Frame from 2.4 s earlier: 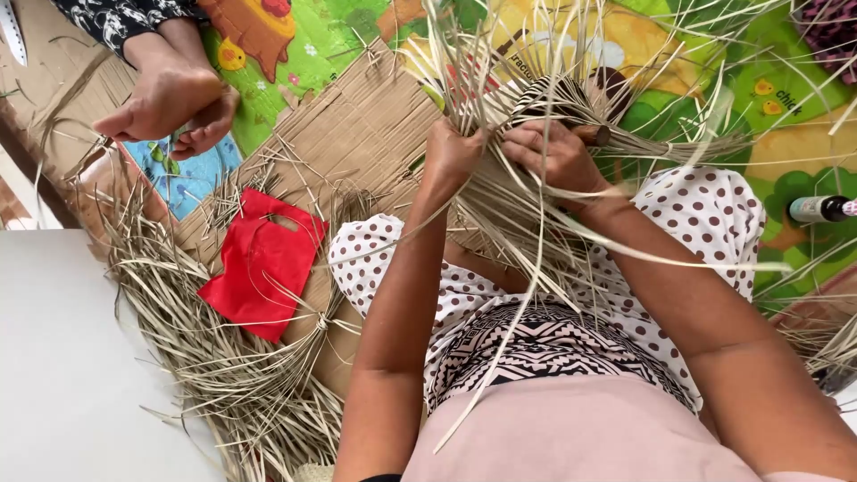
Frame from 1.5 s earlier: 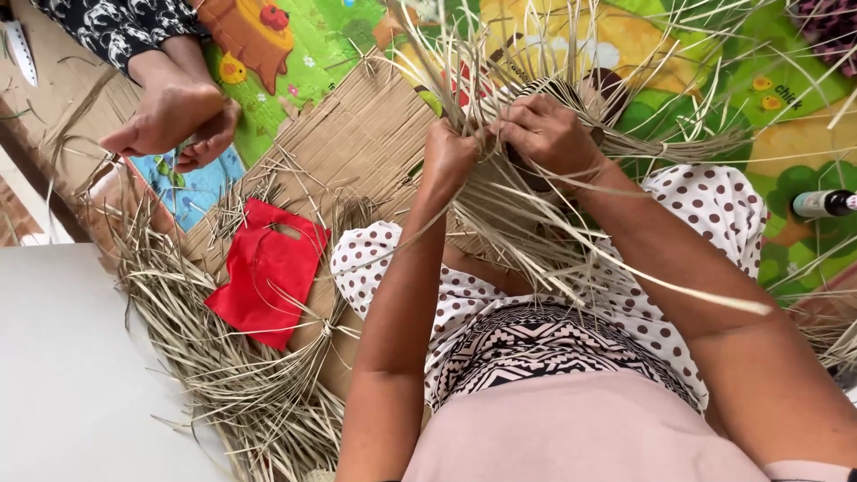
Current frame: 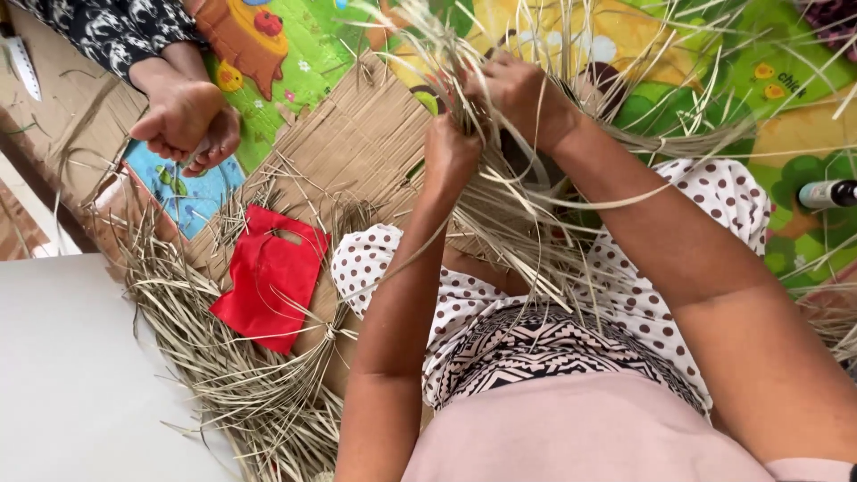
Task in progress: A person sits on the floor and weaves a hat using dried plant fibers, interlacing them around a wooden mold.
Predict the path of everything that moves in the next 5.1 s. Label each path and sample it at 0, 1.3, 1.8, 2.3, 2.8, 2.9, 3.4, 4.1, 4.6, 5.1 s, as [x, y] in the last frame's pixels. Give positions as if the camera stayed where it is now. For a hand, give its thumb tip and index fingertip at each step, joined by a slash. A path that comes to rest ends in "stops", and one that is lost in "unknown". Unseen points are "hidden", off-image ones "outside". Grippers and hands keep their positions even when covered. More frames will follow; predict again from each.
partly woven fiber hat on wooden mold: [512, 150] [510, 144] [510, 145] [508, 145] [515, 148] [519, 148] [527, 145] [522, 145] [498, 165] [482, 168]
left hand: [483, 129]/[480, 131] [488, 126]/[487, 124] [495, 114]/[477, 132] [491, 120]/[486, 123] [499, 122]/[489, 128] [498, 124]/[491, 126] [502, 116]/[486, 120] [492, 119]/[473, 117] [435, 161]/[443, 183] [348, 179]/[319, 178]
right hand: [474, 89]/[471, 88] [506, 113]/[518, 109] [511, 141]/[517, 149] [508, 131]/[507, 134] [556, 243]/[563, 242] [611, 304]/[607, 294] [761, 391]/[748, 369] outside [471, 211]/[466, 213] [488, 183]/[478, 168]

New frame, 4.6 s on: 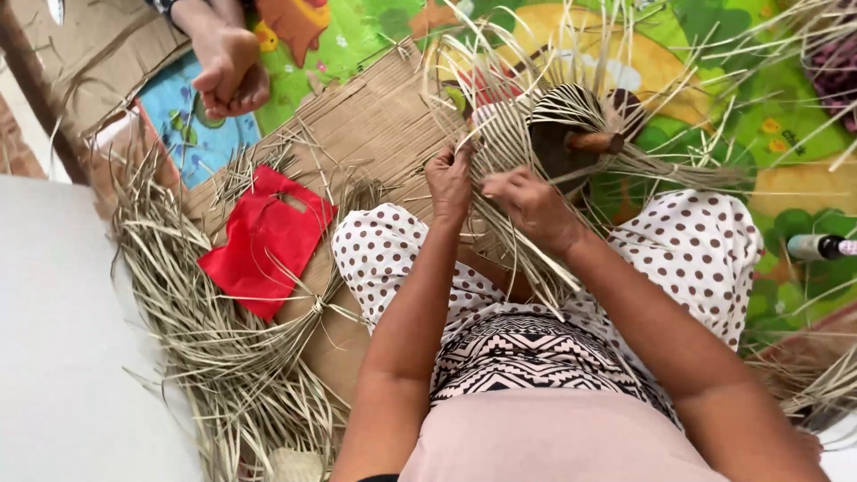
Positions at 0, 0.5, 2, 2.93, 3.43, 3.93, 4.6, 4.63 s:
partly woven fiber hat on wooden mold: [529, 150] [523, 142] [526, 148] [539, 135] [530, 136] [525, 134] stops
left hand: [469, 135]/[472, 159] [390, 130]/[362, 122] [447, 181]/[442, 189] [465, 153]/[465, 145] [464, 155]/[466, 151] stops
right hand: [494, 192]/[487, 194] [529, 157]/[518, 143] [490, 119]/[494, 118] [497, 114]/[503, 117] unknown

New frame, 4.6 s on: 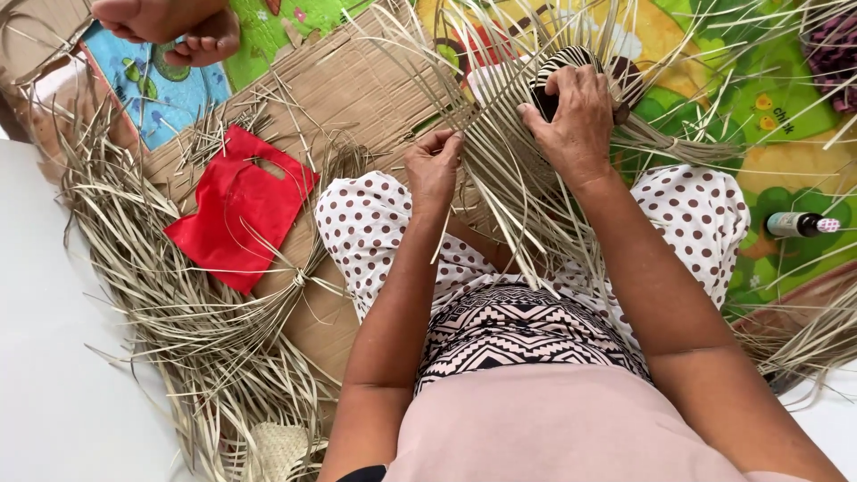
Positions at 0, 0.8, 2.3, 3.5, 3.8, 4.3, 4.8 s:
left hand: [459, 138]/[462, 135] [457, 137]/[458, 131] [459, 139]/[466, 135] [467, 135]/[468, 132] [465, 132]/[468, 129] [468, 135]/[471, 145] [475, 134]/[473, 127]
right hand: [527, 105]/[552, 93] [524, 101]/[547, 95] [471, 148]/[463, 144] [464, 131]/[467, 129] [474, 140]/[472, 128] [479, 145]/[472, 146] [472, 134]/[471, 125]

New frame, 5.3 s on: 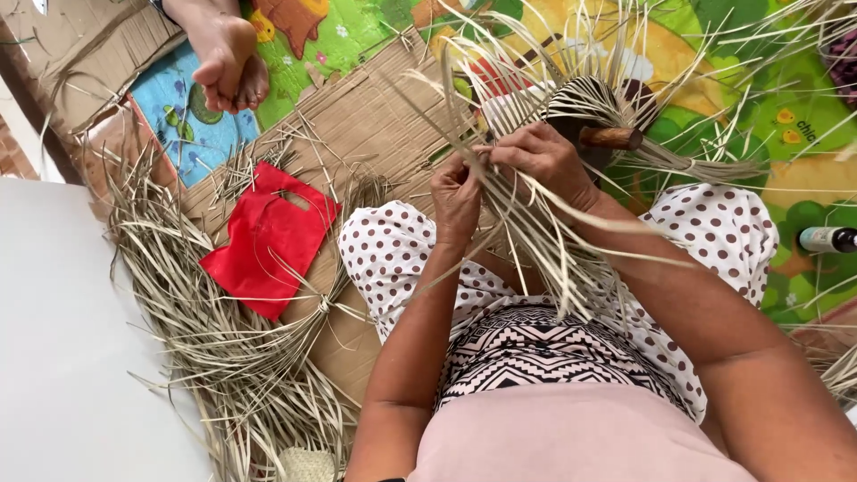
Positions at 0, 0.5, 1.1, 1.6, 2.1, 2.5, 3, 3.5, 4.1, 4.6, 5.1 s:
left hand: [486, 153]/[489, 151] [490, 158]/[490, 154] [489, 150]/[494, 155] [492, 147]/[492, 146] [492, 147]/[497, 151] [493, 147]/[495, 145] [496, 150]/[499, 152] [496, 145]/[499, 151] [493, 144]/[495, 152] [502, 142]/[502, 146] [505, 144]/[506, 146]
right hand: [496, 155]/[489, 158] [474, 123]/[472, 122] [500, 158]/[492, 158] [495, 148]/[493, 142] [478, 128]/[479, 120] [506, 157]/[502, 156] [477, 126]/[471, 115] [510, 160]/[502, 157] [504, 137]/[503, 147] [494, 135]/[512, 132] [520, 152]/[510, 148]

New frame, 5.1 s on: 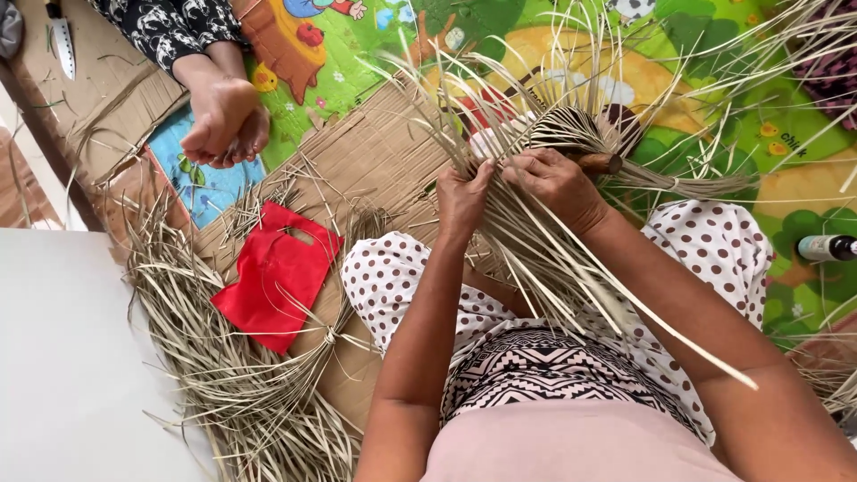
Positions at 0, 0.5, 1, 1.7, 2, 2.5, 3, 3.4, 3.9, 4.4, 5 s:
partly woven fiber hat on wooden mold: [530, 179] [533, 179] [532, 179] [532, 175] [533, 175] [532, 171] [534, 173] [545, 173] [550, 178] [561, 177] [572, 177]
left hand: [492, 165]/[493, 166] [494, 164]/[496, 168] [498, 163]/[495, 162] [492, 164]/[491, 164] [490, 163]/[493, 166] [492, 158]/[493, 163] [500, 156]/[499, 155] [511, 152]/[509, 158] [502, 151]/[490, 147] [513, 139]/[491, 147] [515, 142]/[498, 143]
right hand: [506, 171]/[496, 168] [507, 167]/[498, 171] [496, 154]/[495, 149] [510, 173]/[501, 170] [503, 149]/[494, 151] [474, 124]/[475, 132] [517, 167]/[523, 168] [533, 190]/[535, 181] [727, 328]/[726, 331] [755, 377]/[744, 375] [811, 352]/[826, 343]

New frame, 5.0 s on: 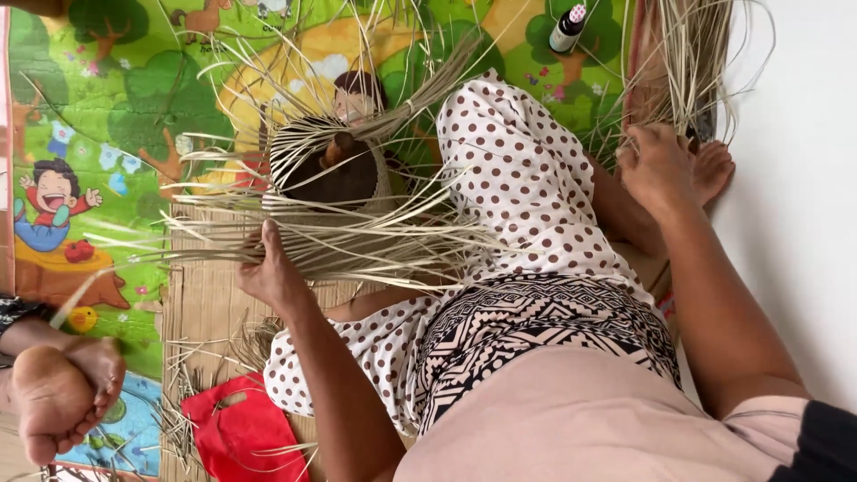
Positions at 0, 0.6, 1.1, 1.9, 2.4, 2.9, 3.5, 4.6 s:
partly woven fiber hat on wooden mold: [328, 208] [330, 209] [294, 214] stops
tied bundle of dried fibers: [316, 447] [316, 447] [316, 447] [316, 447] [258, 388] [286, 477] outside outside
left hand: [268, 219]/[262, 228] [311, 241]/[299, 246] [319, 244]/[319, 240] [309, 289]/[295, 276] [260, 396]/[246, 388] [288, 470]/[273, 468] outside outside
right hand: [627, 148]/[633, 129] [523, 123]/[514, 119] [344, 266]/[324, 240] [500, 121]/[487, 105] unknown

